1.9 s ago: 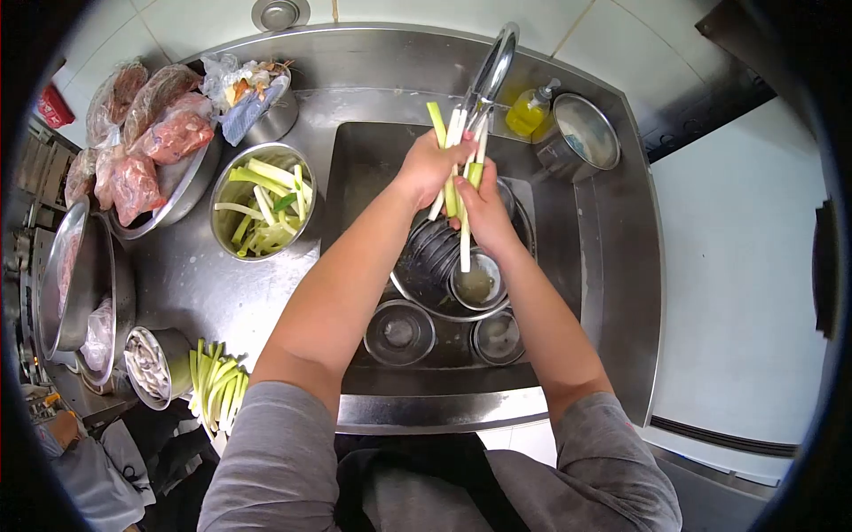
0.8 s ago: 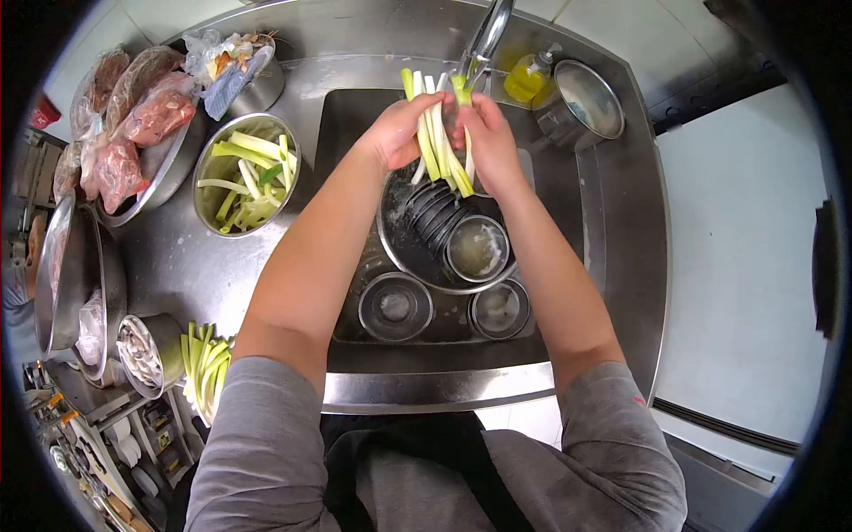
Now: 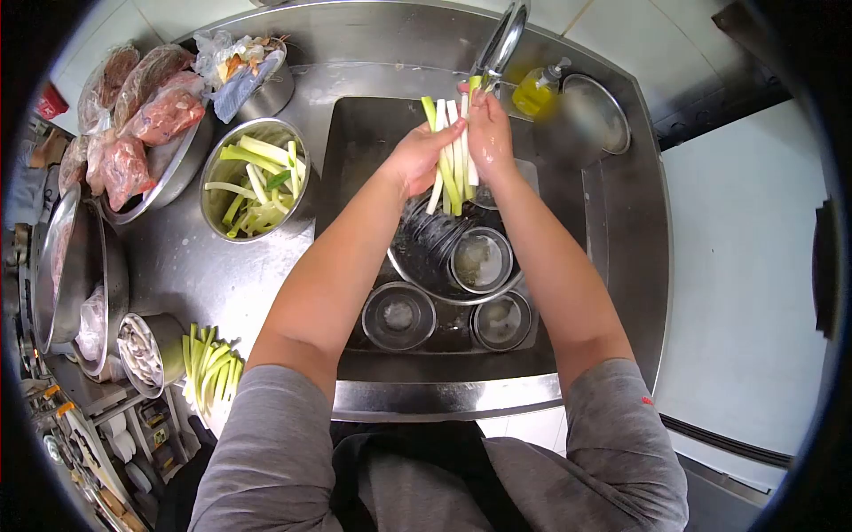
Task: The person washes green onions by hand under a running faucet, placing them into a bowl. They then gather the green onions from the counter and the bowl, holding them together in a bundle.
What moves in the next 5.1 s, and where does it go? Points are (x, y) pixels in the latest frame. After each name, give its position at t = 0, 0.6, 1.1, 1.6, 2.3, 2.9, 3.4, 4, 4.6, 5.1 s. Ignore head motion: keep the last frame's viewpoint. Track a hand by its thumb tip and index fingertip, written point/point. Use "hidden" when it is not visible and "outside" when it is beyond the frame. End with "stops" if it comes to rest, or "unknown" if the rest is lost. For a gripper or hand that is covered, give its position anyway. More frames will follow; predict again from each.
bunch of green onion stalks: (451, 153) (473, 139) (465, 126) (286, 179) (199, 371) (184, 371) hidden hidden hidden hidden
bunch of green onion stalks: hidden hidden hidden hidden (278, 153) (266, 148) (411, 90) (470, 135) (458, 157) (458, 160)
left hand: (459, 116)/(471, 122) (487, 107)/(504, 116) (484, 119)/(489, 113) (309, 190)/(297, 162) (211, 362)/(176, 330) (217, 371)/(160, 345) (201, 349)/(140, 307) (470, 123)/(465, 116) (478, 145)/(473, 136) (483, 155)/(485, 163)
right hand: (473, 90)/(459, 88) (490, 141)/(480, 132) (482, 192)/(477, 192) (444, 118)/(429, 125) (405, 124)/(404, 121) (226, 170)/(239, 149) (409, 48)/(409, 45) (482, 86)/(467, 100) (485, 80)/(471, 92) (453, 93)/(446, 101)

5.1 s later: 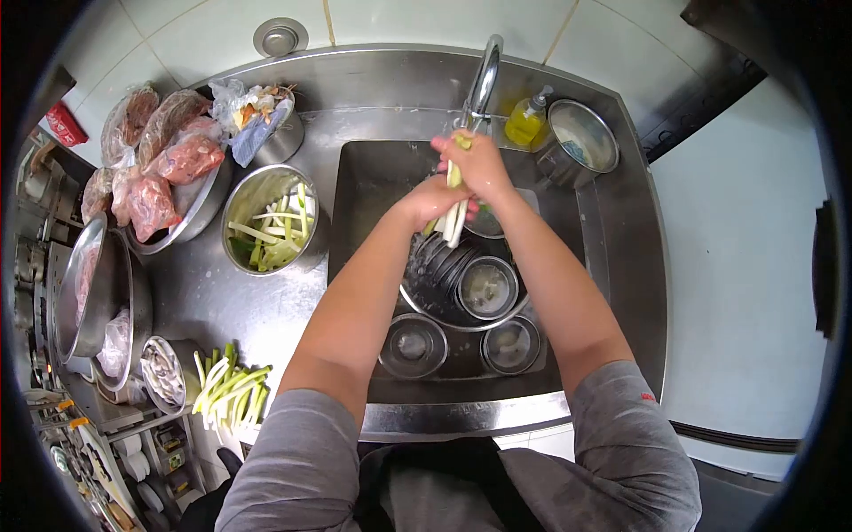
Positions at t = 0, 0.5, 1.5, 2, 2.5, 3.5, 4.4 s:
bunch of green onion stalks: (455, 194) (447, 174) (403, 187) (443, 184) (440, 175) (207, 390) (200, 383)
bunch of green onion stalks: hidden hidden hidden hidden hidden (255, 241) (276, 200)
left hand: (474, 188)/(478, 195) (468, 177)/(466, 167) (417, 177)/(417, 186) (450, 194)/(444, 197) (456, 152)/(456, 152) (239, 393)/(195, 365) (262, 420)/(215, 381)
right hand: (441, 134)/(438, 141) (460, 124)/(446, 125) (464, 131)/(454, 130) (458, 161)/(458, 162) (454, 120)/(445, 118) (260, 225)/(266, 213) (241, 191)/(253, 192)

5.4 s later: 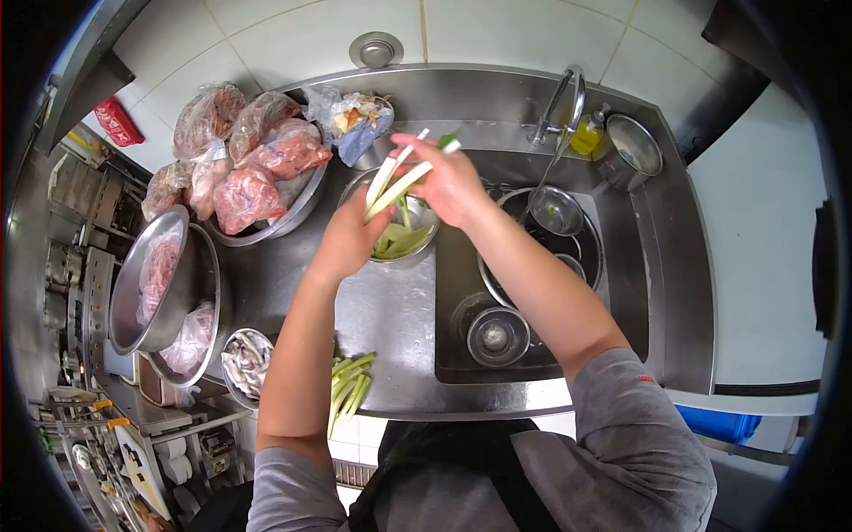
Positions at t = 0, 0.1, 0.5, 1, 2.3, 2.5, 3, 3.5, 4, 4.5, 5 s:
bunch of green onion stalks: (397, 180) (406, 188) (525, 175) (551, 185) (306, 205) (323, 234) (327, 216) (446, 166) (558, 156) (558, 169) (387, 158)
left hand: (392, 204)/(385, 188) (398, 210)/(386, 195) (523, 184)/(515, 186) (560, 160)/(565, 164) (317, 188)/(327, 186) (329, 221)/(338, 219) (338, 211)/(341, 209) (470, 172)/(470, 171) (574, 137)/(571, 151) (581, 165)/(573, 158) (410, 154)/(406, 145)
right hand: (416, 136)/(397, 138) (470, 137)/(450, 133) (571, 154)/(541, 157) (557, 135)/(551, 125) (380, 210)/(370, 207) (383, 220)/(372, 215) (384, 181)/(381, 176) (560, 164)/(545, 173) (576, 174)/(568, 175) (562, 182)/(549, 173) (434, 200)/(421, 194)

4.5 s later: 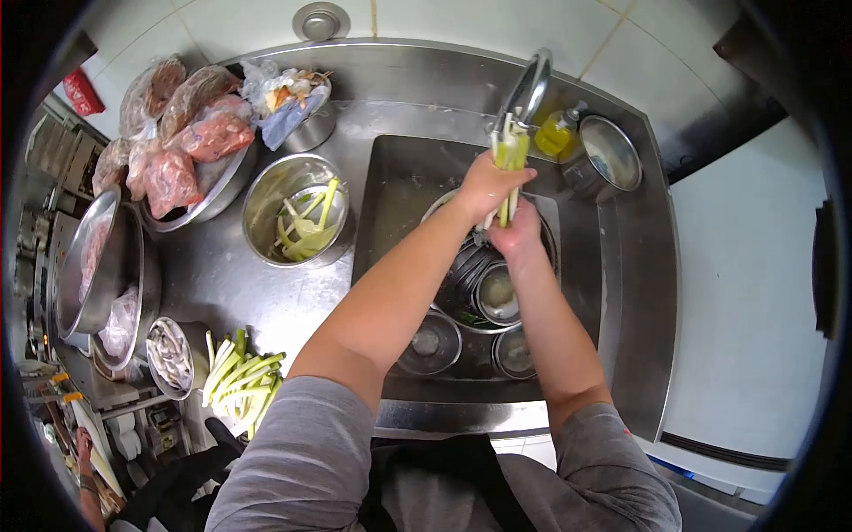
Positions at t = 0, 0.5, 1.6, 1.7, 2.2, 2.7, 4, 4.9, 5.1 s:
bunch of green onion stalks: (507, 170) (281, 151) (229, 233) (230, 230) (220, 208) (239, 195) (279, 198) (288, 165) (427, 161)
left hand: (534, 170)/(527, 159) (301, 147)/(305, 135) (247, 223)/(244, 222) (246, 221)/(244, 220) (230, 206)/(214, 194) (255, 192)/(244, 181) (279, 204)/(267, 186) (316, 168)/(305, 165) (456, 147)/(443, 150)
right hand: (513, 185)/(499, 173) (337, 199)/(323, 191) (289, 242)/(300, 221) (304, 240)/(305, 223) (264, 168)/(264, 171) (300, 141)/(289, 137) (287, 166)/(281, 160) (473, 133)/(463, 127) (492, 121)/(485, 121)

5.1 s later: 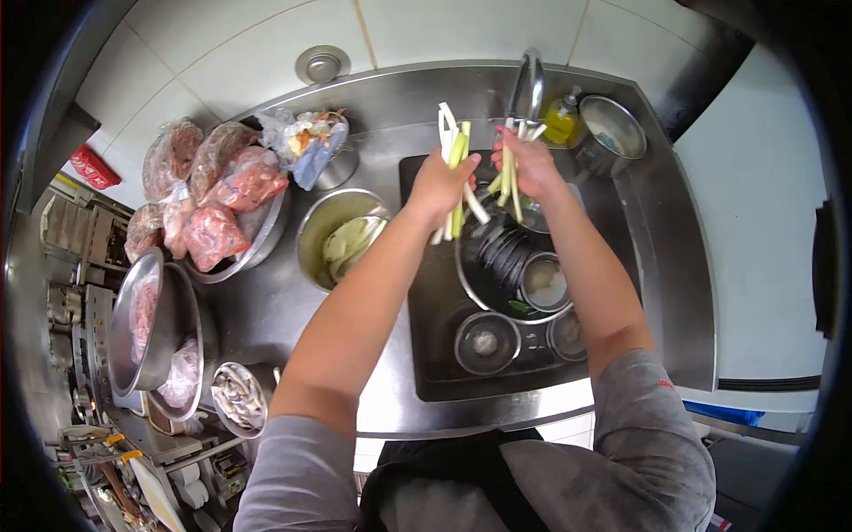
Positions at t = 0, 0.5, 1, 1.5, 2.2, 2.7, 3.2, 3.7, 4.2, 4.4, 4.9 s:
bunch of green onion stalks: (455, 173) (522, 172) (532, 164) (519, 148) (225, 239) (228, 227) (384, 183) (464, 201) (508, 181) (504, 182) (517, 189)
left hand: (478, 155)/(467, 160) (539, 162)/(536, 159) (549, 172)/(542, 155) (531, 157)/(511, 143) (238, 236)/(238, 223) (237, 215)/(244, 206) (404, 172)/(404, 171) (481, 189)/(480, 189) (518, 166)/(521, 158) (511, 168)/(516, 161) (531, 184)/(523, 179)
right hand: (503, 125)/(496, 126) (535, 121)/(522, 124) (542, 109)/(524, 117) (534, 165)/(513, 166) (377, 258)/(370, 250) (353, 226)/(359, 234) (485, 155)/(485, 138) (517, 175)/(518, 165) (523, 162)/(516, 146) (522, 160)/(515, 146) (522, 135)/(524, 131)

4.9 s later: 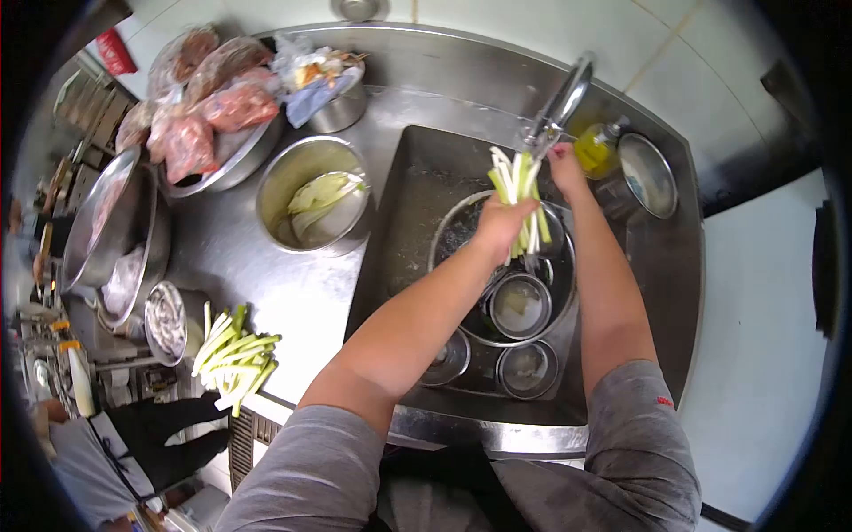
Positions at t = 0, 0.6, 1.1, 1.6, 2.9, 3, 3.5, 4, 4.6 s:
bunch of green onion stalks: (519, 199) (410, 281) (295, 371) (277, 386) (208, 364) (182, 350) (211, 366) (205, 340) (200, 351)
large bundle of green onion stalks: (236, 356) (236, 356) (236, 356) (235, 360) (206, 350) (187, 337) (224, 361) (217, 334) (215, 337)
left hand: (537, 200)/(531, 191) (424, 293)/(426, 270) (295, 424)/(265, 346) (212, 377)/(196, 343) (188, 385)/(198, 336) (190, 396)/(187, 332) (205, 368)/(201, 330) (211, 356)/(202, 327) (222, 382)/(192, 324)
right hand: (548, 146)/(552, 143) (407, 304)/(419, 256) (268, 362)/(284, 334) (259, 378)/(264, 371) (191, 369)/(198, 339) (175, 380)/(175, 336) (233, 388)/(200, 331) (219, 374)/(202, 314) (204, 388)/(192, 319)

